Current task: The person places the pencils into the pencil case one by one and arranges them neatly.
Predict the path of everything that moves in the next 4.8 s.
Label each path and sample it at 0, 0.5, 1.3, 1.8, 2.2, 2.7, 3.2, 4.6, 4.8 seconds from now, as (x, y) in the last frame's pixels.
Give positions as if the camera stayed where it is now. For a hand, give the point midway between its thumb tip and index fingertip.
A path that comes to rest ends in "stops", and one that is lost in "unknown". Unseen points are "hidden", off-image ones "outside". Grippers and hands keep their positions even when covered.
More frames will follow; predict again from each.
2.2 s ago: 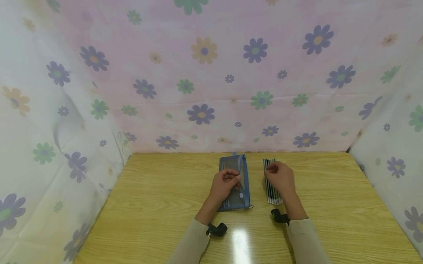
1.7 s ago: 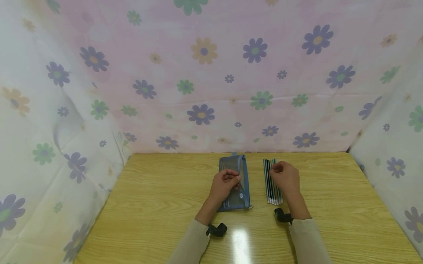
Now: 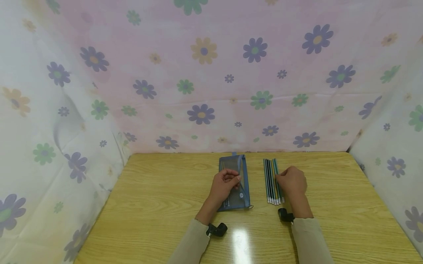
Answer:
teal striped pencil: (280, 181) (281, 181) (282, 181) (281, 181) (280, 180) (275, 179) (268, 180) (253, 180) (252, 180)
right hand: (275, 179) (276, 182) (277, 181) (276, 182) (275, 180) (269, 181) (264, 181) (248, 180) (247, 179)

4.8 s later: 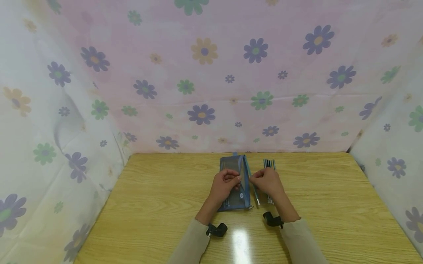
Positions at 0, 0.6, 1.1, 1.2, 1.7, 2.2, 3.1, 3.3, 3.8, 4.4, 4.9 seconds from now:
teal striped pencil: (252, 180) (248, 182) (244, 183) (244, 183) hidden hidden hidden hidden hidden hidden hidden
right hand: (247, 179) (244, 178) (243, 178) (242, 178) (246, 176) (255, 173) (267, 170) (270, 171) (272, 174) (273, 176) (274, 181)

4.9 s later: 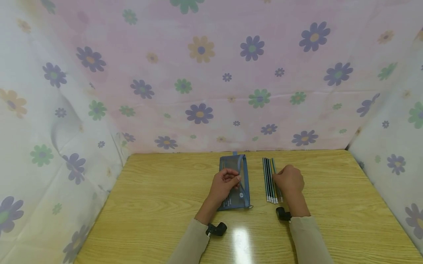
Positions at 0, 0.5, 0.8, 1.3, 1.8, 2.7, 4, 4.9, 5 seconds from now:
teal striped pencil: (278, 180) (280, 179) (281, 180) (280, 179) (279, 179) (271, 178) (253, 179) (247, 180) (247, 180)
right hand: (272, 179) (275, 180) (275, 180) (275, 180) (273, 180) (266, 176) (248, 176) (243, 176) (242, 175)

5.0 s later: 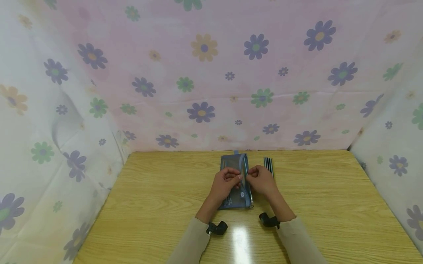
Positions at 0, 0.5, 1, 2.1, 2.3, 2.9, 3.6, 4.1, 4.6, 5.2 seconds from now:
right hand: (244, 175) (242, 176) (243, 175) (255, 169) (258, 169) (266, 169) (272, 171) (273, 175) (273, 180) (275, 180)

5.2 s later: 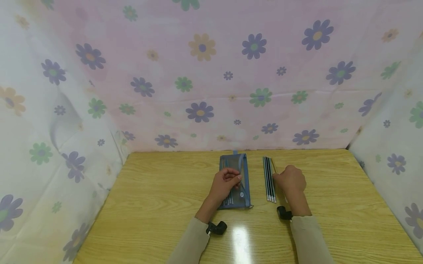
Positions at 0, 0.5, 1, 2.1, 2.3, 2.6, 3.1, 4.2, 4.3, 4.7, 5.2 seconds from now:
yellow striped pencil: (278, 179) (278, 178) (278, 178) (267, 178) (264, 178) (260, 177) (255, 178) (247, 179) (246, 179) (245, 180) (242, 181)
right hand: (274, 180) (273, 180) (273, 179) (260, 177) (259, 177) (255, 177) (251, 176) (243, 175) stops

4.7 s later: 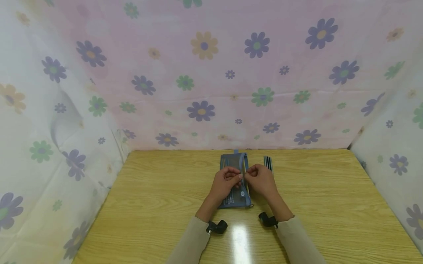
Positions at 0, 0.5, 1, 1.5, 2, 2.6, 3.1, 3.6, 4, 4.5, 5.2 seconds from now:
teal striped pencil: (273, 179) (273, 179) (273, 179) (273, 179) (273, 179) (274, 179) (276, 179) (276, 179) (275, 179) (270, 178) (259, 178)
right hand: (243, 174) (244, 173) (249, 171) (261, 170) (269, 173) (270, 179) (270, 179) (270, 180) (269, 180) (265, 180) (254, 179)

